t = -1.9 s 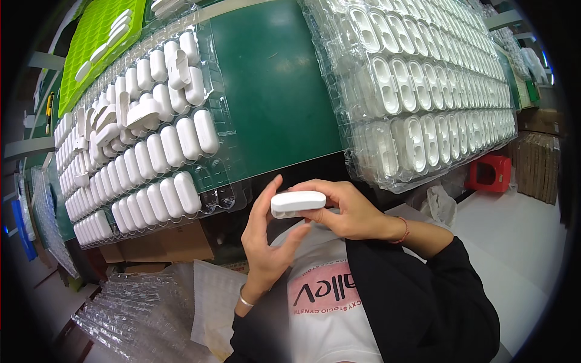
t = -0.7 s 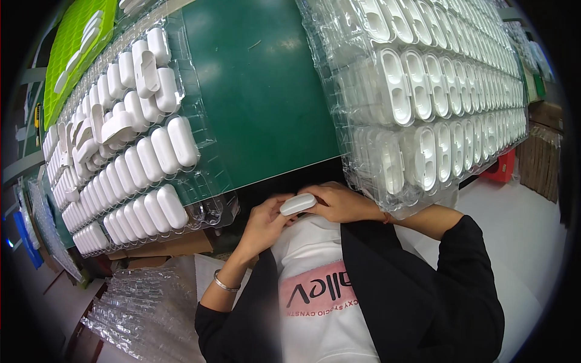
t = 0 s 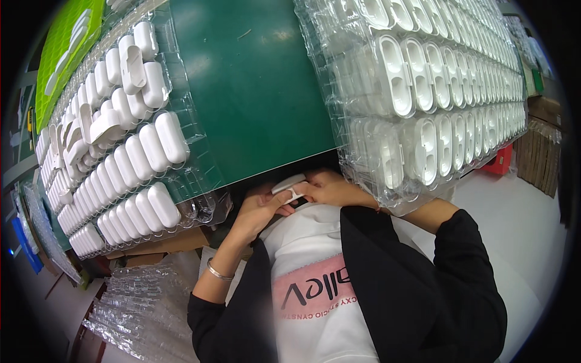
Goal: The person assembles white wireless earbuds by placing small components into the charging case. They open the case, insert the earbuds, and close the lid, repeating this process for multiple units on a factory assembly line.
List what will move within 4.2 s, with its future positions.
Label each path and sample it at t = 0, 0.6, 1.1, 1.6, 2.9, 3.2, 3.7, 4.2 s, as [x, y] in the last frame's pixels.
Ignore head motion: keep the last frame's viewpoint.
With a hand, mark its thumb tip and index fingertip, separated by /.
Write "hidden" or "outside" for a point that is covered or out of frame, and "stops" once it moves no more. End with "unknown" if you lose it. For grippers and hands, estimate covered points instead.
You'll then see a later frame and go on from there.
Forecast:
white earbud charging case with hinged lid: [290, 187] [310, 231] [312, 258] [307, 240] [311, 240] stops
left hand: [288, 193]/[291, 191] [295, 245]/[299, 235] [304, 267]/[306, 265] [299, 249]/[301, 247] [303, 247]/[303, 244] [299, 253]/[298, 252] [298, 255]/[296, 252] [300, 251]/[301, 250]
right hand: [295, 187]/[302, 195] [314, 245]/[309, 236] [319, 273]/[319, 262] [316, 257]/[302, 233] [320, 267]/[291, 219] [319, 265]/[295, 217] [322, 269]/[294, 221] [321, 270]/[293, 221]

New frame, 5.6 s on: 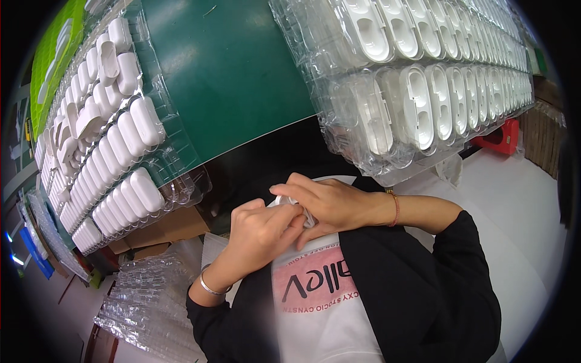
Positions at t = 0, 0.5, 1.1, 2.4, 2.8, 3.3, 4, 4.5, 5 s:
white earbud charging case with hinged lid: [296, 209] [284, 188] [286, 196] [290, 176] [293, 175] [284, 202] [290, 186] stops
left hand: [296, 217]/[295, 216] [275, 212]/[284, 190] [284, 205]/[278, 185] [279, 184]/[280, 170] [281, 179]/[282, 166] [282, 212]/[281, 198] [288, 194]/[286, 177] [291, 193]/[287, 181] [284, 195]/[283, 179]
right hand: [298, 238]/[274, 190] [294, 205]/[284, 191] [296, 200]/[284, 180] [302, 176]/[289, 168] [305, 176]/[293, 169] [302, 212]/[289, 194] [297, 188]/[291, 176] stops

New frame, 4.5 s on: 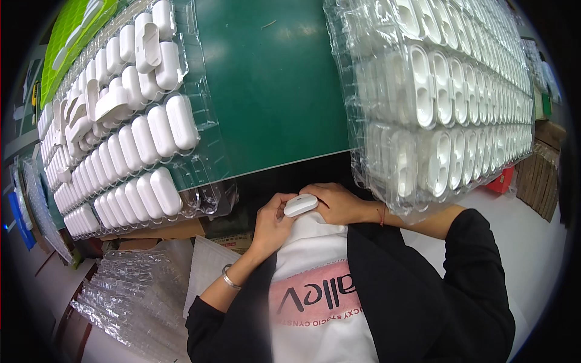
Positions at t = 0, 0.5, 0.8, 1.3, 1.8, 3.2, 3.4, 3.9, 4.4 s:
white earbud charging case with hinged lid: [300, 205] [298, 204] [299, 207] [295, 195] [297, 198] [298, 200] [299, 201] [297, 195] [312, 228]
left hand: [298, 211]/[296, 199] [291, 212]/[293, 197] [290, 212]/[294, 196] [292, 202]/[295, 198] [296, 209]/[291, 195] [298, 205]/[296, 191] [300, 207]/[295, 198] [297, 198]/[295, 196] [299, 246]/[306, 224]
right hand: [310, 203]/[301, 197] [308, 206]/[300, 195] [310, 206]/[301, 197] [304, 196]/[301, 193] [303, 204]/[298, 193] [307, 202]/[300, 188] [308, 203]/[303, 194] [305, 196]/[304, 194] [331, 224]/[312, 230]

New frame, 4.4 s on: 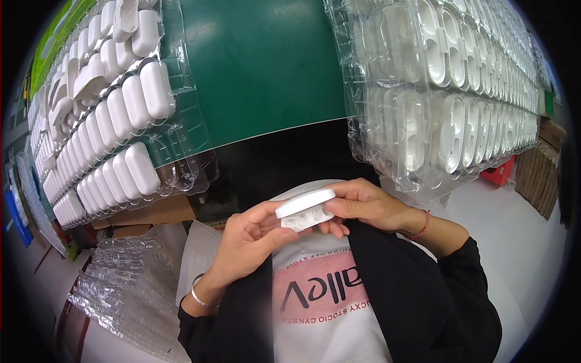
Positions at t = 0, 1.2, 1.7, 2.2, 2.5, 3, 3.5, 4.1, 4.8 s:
white earbud charging case with hinged lid: [305, 210] [297, 200] [288, 169] [299, 203] [300, 209] [306, 207] [299, 203] [293, 165] [291, 170]
left hand: [290, 230]/[298, 204] [286, 207]/[286, 188] [278, 168]/[285, 169] [259, 201]/[287, 205] [267, 213]/[267, 198] [291, 215]/[290, 199] [290, 214]/[289, 191] [284, 174]/[281, 157] [290, 183]/[283, 162]
right hand: [326, 205]/[305, 212] [305, 206]/[295, 189] [293, 173]/[293, 173] [308, 198]/[296, 228] [308, 209]/[294, 228] [297, 223]/[301, 210] [305, 214]/[299, 195] [303, 170]/[288, 164] [300, 179]/[287, 166]

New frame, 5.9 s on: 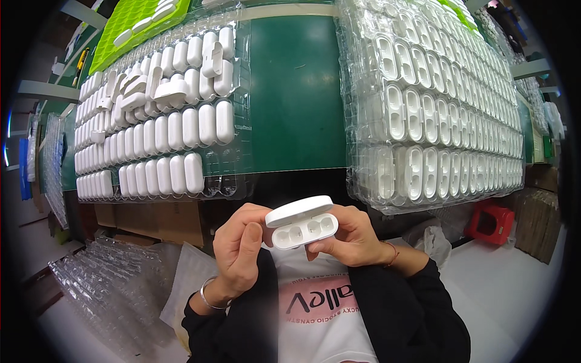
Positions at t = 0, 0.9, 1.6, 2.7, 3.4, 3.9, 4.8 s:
white earbud charging case with hinged lid: [302, 223] [300, 207] [301, 246] [274, 207] [143, 13] stops
left hand: [256, 225]/[273, 218] [301, 236]/[289, 220] [267, 236]/[283, 215] [253, 214]/[256, 182] [139, 26]/[144, 15] [110, 58]/[113, 54] [162, 101]/[168, 86]
right hand: [307, 248]/[293, 220] [307, 229]/[291, 202] [296, 255]/[291, 229] [287, 235]/[278, 200] [325, 174]/[324, 164] [322, 176]/[320, 167] [329, 262]/[309, 237]

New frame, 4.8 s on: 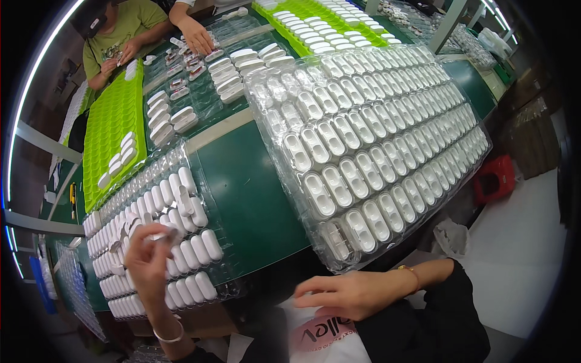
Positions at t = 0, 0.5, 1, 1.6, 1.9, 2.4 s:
hollow white charging case shell: [162, 238] [269, 304] [275, 288] [273, 257] [272, 257] [280, 260]
white oval plastic case insert: [310, 105] [310, 105] [317, 107] [299, 161] [298, 219] [298, 232]
left hand: [162, 244]/[161, 233] [285, 312]/[271, 289] [294, 293]/[272, 273] [279, 267]/[261, 237] [278, 267]/[254, 234] [288, 270]/[264, 244]
right hand: [320, 317]/[296, 306] [285, 307]/[272, 282] [316, 108]/[321, 103] [300, 150]/[296, 152] [302, 230]/[293, 217] [308, 257]/[292, 236]

